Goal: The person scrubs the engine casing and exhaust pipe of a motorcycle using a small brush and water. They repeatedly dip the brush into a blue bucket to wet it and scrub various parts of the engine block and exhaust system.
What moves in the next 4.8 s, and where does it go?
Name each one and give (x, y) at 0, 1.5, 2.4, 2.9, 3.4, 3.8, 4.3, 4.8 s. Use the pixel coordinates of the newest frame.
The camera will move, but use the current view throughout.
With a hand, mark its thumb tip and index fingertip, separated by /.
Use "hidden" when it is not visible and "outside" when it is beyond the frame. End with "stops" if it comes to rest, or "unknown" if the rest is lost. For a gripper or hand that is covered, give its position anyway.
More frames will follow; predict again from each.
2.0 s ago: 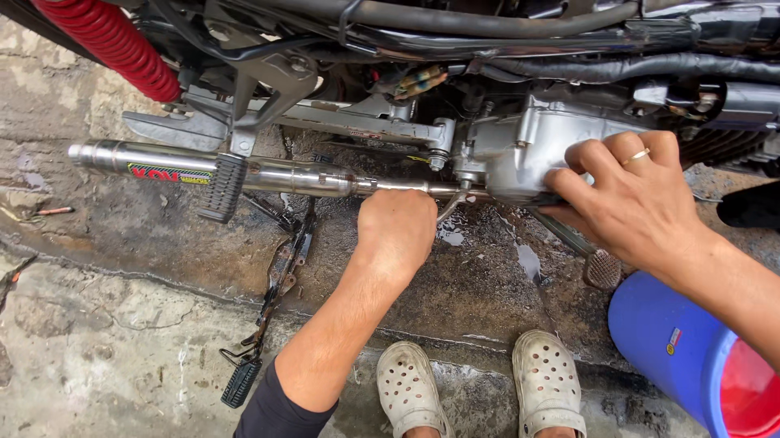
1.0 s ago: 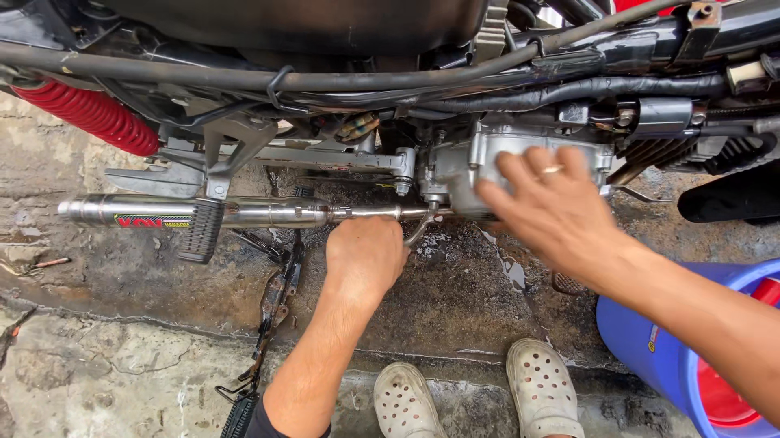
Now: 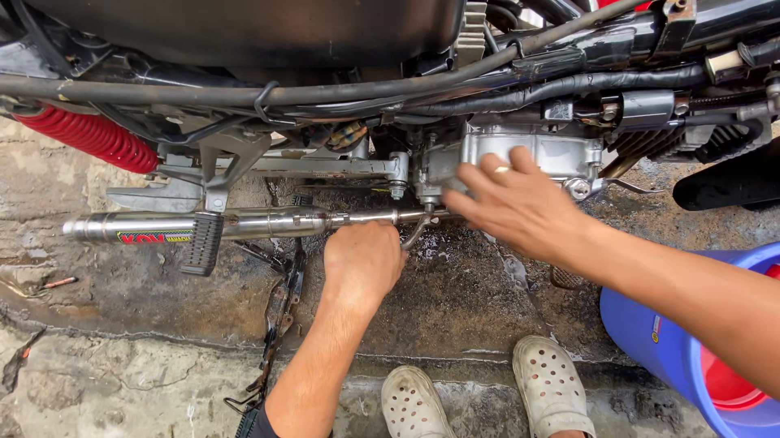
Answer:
left hand: (397, 251)/(376, 248) (384, 248)/(385, 263) (399, 253)/(380, 252) (400, 256)/(381, 256) (383, 247)/(381, 254) (380, 246)/(380, 252) (379, 250)/(382, 257) (380, 246)/(387, 256)
right hand: (478, 218)/(462, 197) (498, 223)/(510, 180) (463, 224)/(455, 203) (500, 224)/(508, 191) (463, 218)/(435, 211) (464, 221)/(457, 200) (502, 225)/(509, 190) (478, 201)/(459, 202)

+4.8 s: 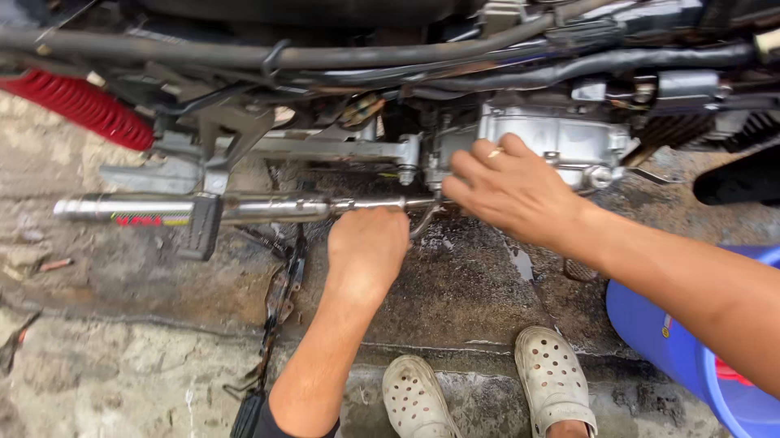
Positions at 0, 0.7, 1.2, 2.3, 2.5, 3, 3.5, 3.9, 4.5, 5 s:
small dark scrubbing pad: hidden hidden hidden hidden (733, 404) (580, 203) (670, 296) (723, 350) (548, 211) (521, 193)
left hand: (385, 232)/(392, 242) (390, 231)/(394, 241) (382, 241)/(388, 237) (441, 227)/(421, 211) (483, 215)/(483, 204) (471, 192)/(473, 181) (462, 220)/(516, 172) (492, 206)/(543, 146) (479, 207)/(530, 143) (455, 179)/(492, 153)
right hand: (489, 188)/(470, 188) (476, 186)/(455, 184) (511, 212)/(518, 177) (773, 372)/(762, 364) (730, 392)/(729, 389) (597, 195)/(568, 184) unknown

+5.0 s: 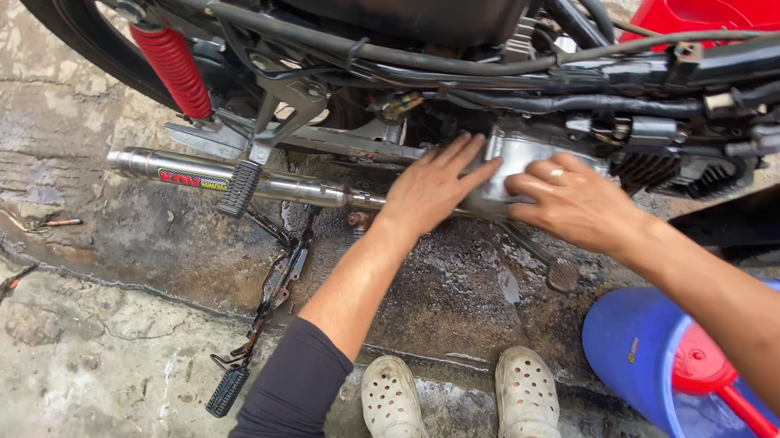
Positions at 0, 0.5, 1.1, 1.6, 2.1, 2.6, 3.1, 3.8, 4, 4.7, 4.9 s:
small dark scrubbing pad: (517, 198) hidden hidden hidden hidden (476, 187) (477, 190) (473, 193) (473, 188) (476, 187) (523, 209)
left hand: (462, 180)/(496, 161) (446, 195)/(493, 150) (401, 190)/(403, 176) (411, 233)/(406, 235) (421, 238)/(401, 241) (412, 231)/(406, 235) (404, 229)/(405, 236) (422, 240)/(402, 235) (419, 241)/(403, 236) (419, 238)/(404, 235) (412, 236)/(403, 239)
right hand: (519, 214)/(518, 212) (512, 217)/(511, 215) (517, 214)/(504, 215) (493, 214)/(481, 220) (512, 209)/(499, 219) (505, 227)/(478, 216) (505, 217)/(480, 211) (483, 213)/(478, 213) (487, 207)/(484, 216) (491, 219)/(474, 220) (524, 209)/(506, 219)

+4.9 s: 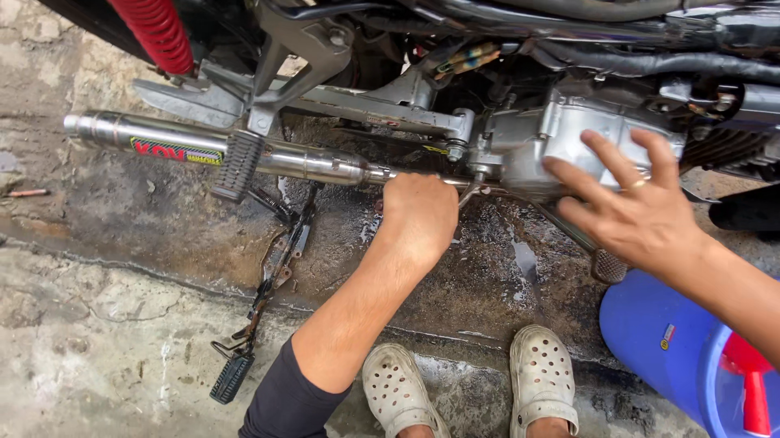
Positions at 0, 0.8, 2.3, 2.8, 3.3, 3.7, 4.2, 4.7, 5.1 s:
small dark scrubbing pad: (578, 195) (567, 190) (509, 167) (533, 178) (532, 184) (526, 180) (520, 175) (513, 170) (536, 176)
left hand: (441, 222)/(429, 225) (432, 211)/(431, 225) (437, 216)/(440, 223) (428, 214)/(429, 224) stops
right hand: (577, 193)/(557, 206) (564, 190)/(553, 198) (516, 185)/(516, 193) (530, 182)/(546, 190) (531, 187)/(536, 187) (519, 191)/(525, 186) (495, 182)/(518, 171) (517, 191)/(519, 169) (528, 180)/(535, 168)

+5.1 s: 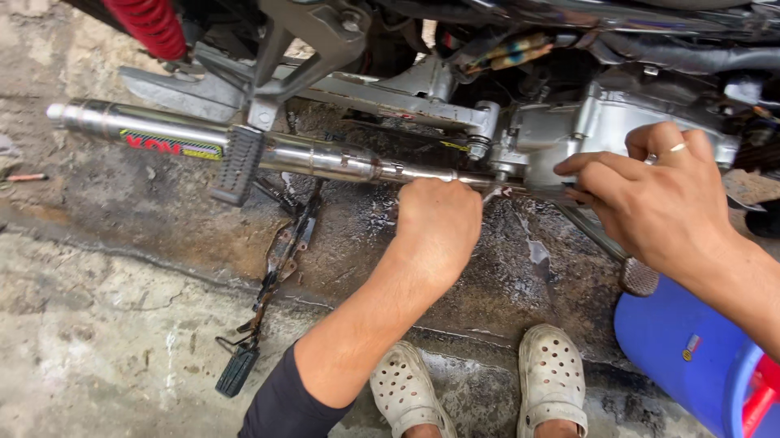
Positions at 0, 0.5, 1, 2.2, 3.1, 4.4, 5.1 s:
small dark scrubbing pad: (575, 183) (504, 152) (546, 180) (571, 181) hidden hidden (729, 286)
left hand: (450, 215)/(453, 230) (452, 216)/(452, 222) (451, 236)/(450, 221) (451, 229)/(447, 229) (561, 199)/(539, 189) (637, 225)/(618, 182) (630, 225)/(563, 177)
right hand: (565, 185)/(574, 173) (533, 184)/(543, 184) (559, 200)/(580, 191) (572, 193)/(582, 191) (744, 405)/(732, 397) (759, 388)/(758, 384) (755, 303)/(710, 255)

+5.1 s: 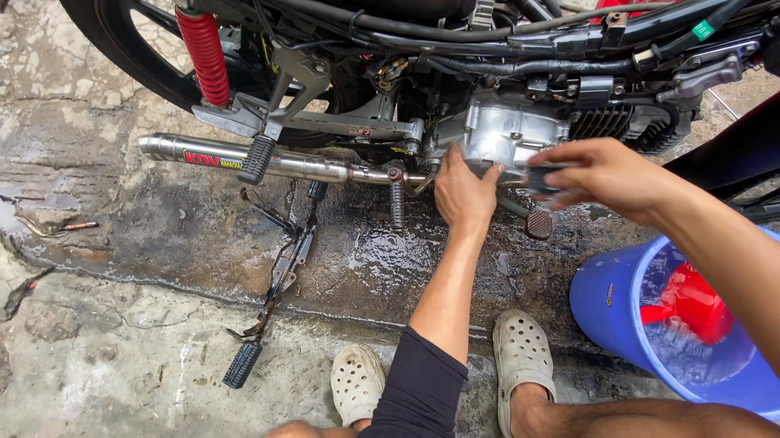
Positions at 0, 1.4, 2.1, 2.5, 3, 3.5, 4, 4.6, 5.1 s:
small dark scrubbing pad: (542, 179) (449, 163) (454, 163) (454, 162) (449, 163) (451, 153) (460, 147) (461, 149) (454, 156)
left hand: (498, 167)/(455, 145) (439, 160)/(436, 158) (450, 152)/(447, 152) (451, 158)/(446, 156) (444, 161)/(442, 158) (447, 158)/(445, 152) (453, 167)/(453, 152) (451, 171)/(450, 156) (451, 180)/(454, 165)
right hand: (551, 181)/(532, 166) (483, 168)/(467, 156) (460, 163)/(458, 152) (460, 162)/(462, 154) (452, 163)/(458, 157) (459, 145)/(461, 139) (466, 146)/(467, 141) (468, 146)/(469, 142) (477, 169)/(456, 157)

